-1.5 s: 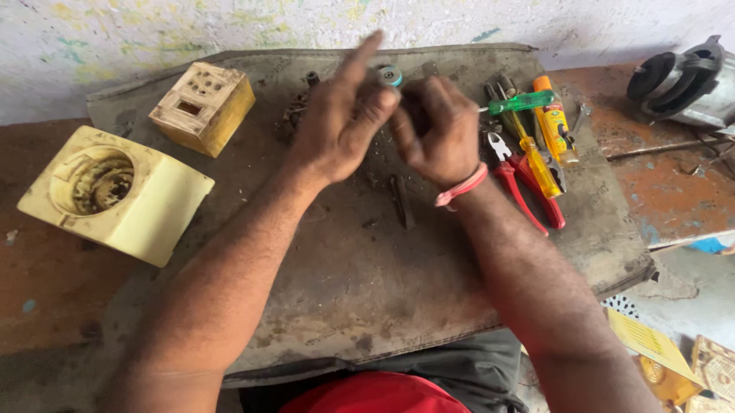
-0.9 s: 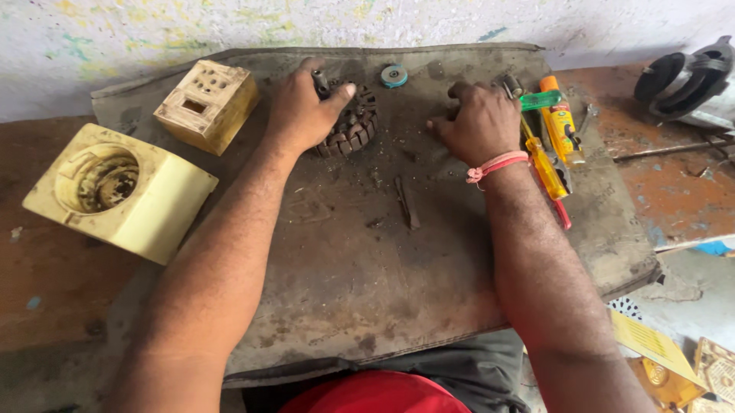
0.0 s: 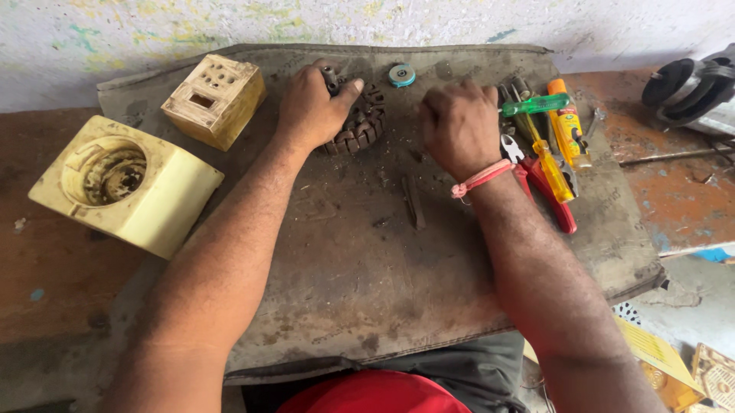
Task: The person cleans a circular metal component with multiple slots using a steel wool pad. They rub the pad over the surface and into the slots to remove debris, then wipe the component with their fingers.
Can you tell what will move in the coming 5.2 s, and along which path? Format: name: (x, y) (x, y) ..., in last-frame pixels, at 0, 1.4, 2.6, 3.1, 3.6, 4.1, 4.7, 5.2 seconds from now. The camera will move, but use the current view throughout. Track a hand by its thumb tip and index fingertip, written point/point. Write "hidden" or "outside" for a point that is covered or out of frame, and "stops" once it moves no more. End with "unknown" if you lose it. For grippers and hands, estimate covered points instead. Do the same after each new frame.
round slotted metal stator with shaft: (349, 116) (344, 112) (347, 116) (347, 118) (348, 116) (349, 116) (338, 105) (334, 106)
dark brown wire wool ball: hidden (446, 148) hidden hidden (446, 146) (463, 145) (484, 144) (484, 144)
left hand: (358, 84)/(336, 70) (303, 26)/(308, 21) (355, 115)/(334, 48) (351, 96)/(335, 89) (347, 98)/(332, 93) (346, 89)/(334, 84) (326, 78)/(323, 77) (320, 82)/(307, 75)
right hand: (421, 105)/(430, 111) (458, 73)/(449, 92) (379, 151)/(390, 79) (405, 150)/(422, 156) (432, 94)/(425, 100) (400, 149)/(398, 141) (368, 159)/(374, 150) (362, 123)/(379, 103)

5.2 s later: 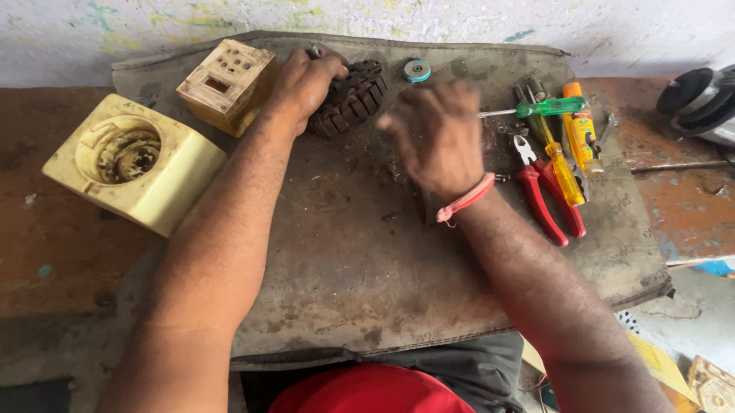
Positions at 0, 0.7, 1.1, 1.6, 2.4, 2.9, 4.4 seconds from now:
round slotted metal stator with shaft: (349, 98) (353, 104) (357, 106) (359, 112) stops
left hand: (338, 72)/(324, 65) (347, 80)/(339, 69) (353, 81)/(351, 80) (356, 85)/(350, 84) (359, 83)/(357, 78) stops
right hand: (381, 115)/(400, 95) (419, 89)/(407, 103) (408, 117)/(419, 97) (415, 110)/(420, 110) (400, 117)/(412, 114) (395, 104)/(410, 104) (395, 119)/(400, 112)

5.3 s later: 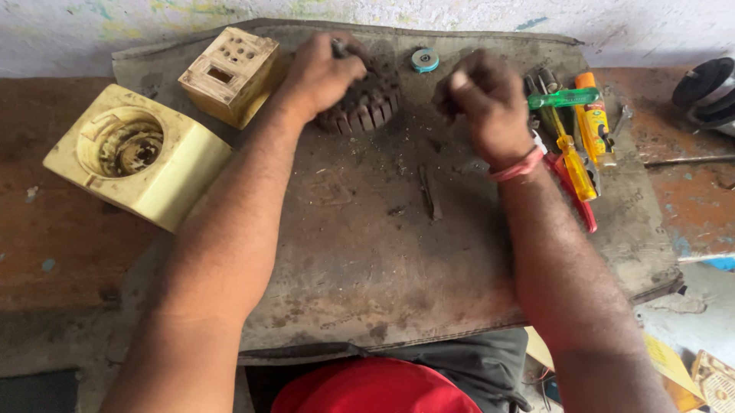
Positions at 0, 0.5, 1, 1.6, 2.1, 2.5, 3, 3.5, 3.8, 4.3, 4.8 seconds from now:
left hand: (359, 70)/(363, 65) (362, 60)/(359, 51) (372, 62)/(362, 50) (370, 63)/(360, 32) (370, 62)/(362, 40) stops
right hand: (455, 77)/(455, 84) (433, 98)/(439, 90) (402, 148)/(414, 151) (442, 87)/(445, 98) (415, 123)/(420, 100) (416, 103)/(419, 102) (416, 144)/(420, 144) (424, 137)/(431, 143) (420, 143)/(437, 136) (455, 100)/(447, 127) (422, 96)/(430, 99)

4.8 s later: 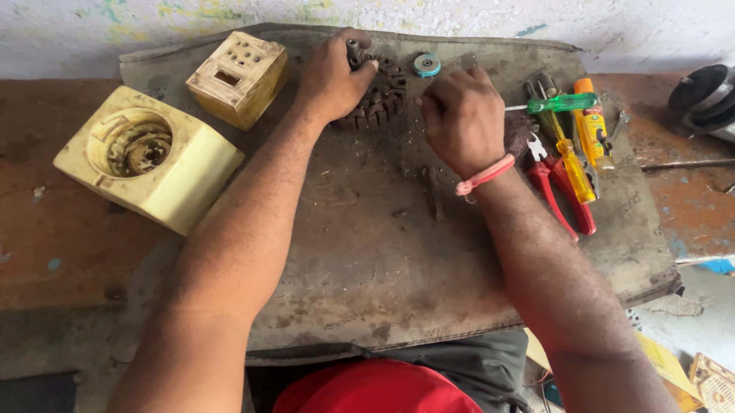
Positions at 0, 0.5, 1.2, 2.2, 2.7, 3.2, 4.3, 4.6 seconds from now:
right hand: (424, 97)/(432, 100) (412, 153)/(424, 152) (408, 128)/(416, 138) (410, 151)/(433, 154) (421, 93)/(423, 102) (413, 109)/(427, 96) (426, 103)/(439, 85) (422, 117)/(418, 98)

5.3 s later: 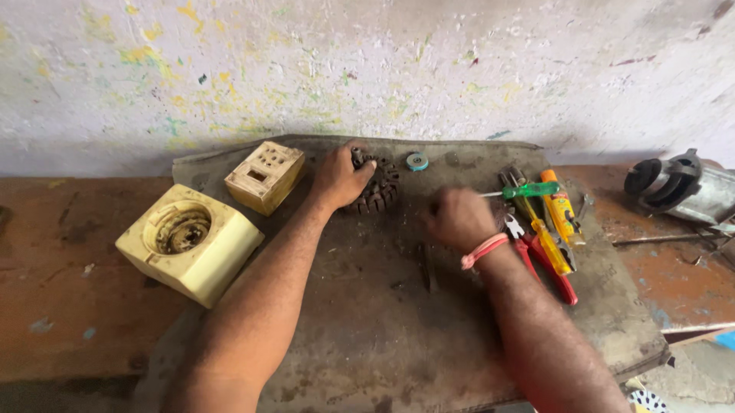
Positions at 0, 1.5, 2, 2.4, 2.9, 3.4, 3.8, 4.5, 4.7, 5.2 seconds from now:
round slotted metal stator with shaft: (372, 185) (367, 178) (366, 177) (368, 177) (370, 176) (370, 176) (371, 177) (368, 176) (369, 176) (354, 172)
left hand: (373, 163)/(363, 148) (367, 154)/(359, 140) (363, 154)/(357, 143) (365, 154)/(358, 141) (367, 154)/(361, 140) (367, 154)/(361, 140) (367, 154)/(360, 142) (365, 155)/(357, 141) (367, 154)/(353, 119) (414, 181)/(408, 150)
right hand: (423, 212)/(436, 214) (403, 189)/(410, 186) (396, 205)/(395, 188) (383, 212)/(389, 213) (404, 196)/(409, 191) (380, 227)/(392, 227) (401, 193)/(404, 187) (411, 182)/(421, 180) (412, 178)/(420, 181) (452, 171)/(453, 174)

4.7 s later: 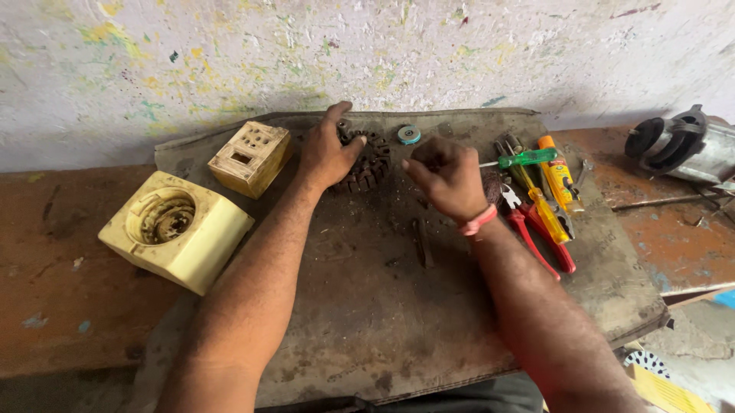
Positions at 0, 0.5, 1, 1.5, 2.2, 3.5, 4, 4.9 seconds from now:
round slotted metal stator with shaft: (363, 162) (342, 158) stops
left hand: (363, 140)/(346, 104) (411, 166)/(405, 134) (409, 209)/(405, 209) (446, 192)/(417, 119) (423, 168)/(428, 140) (403, 152)/(404, 151) (412, 153)/(415, 132) (395, 151)/(395, 147)
right hand: (409, 164)/(418, 166) (450, 154)/(452, 158) (448, 152)/(450, 156) (505, 144)/(430, 129) (461, 190)/(410, 162) (450, 137)/(447, 141) (415, 169)/(416, 127) (422, 195)/(467, 120)

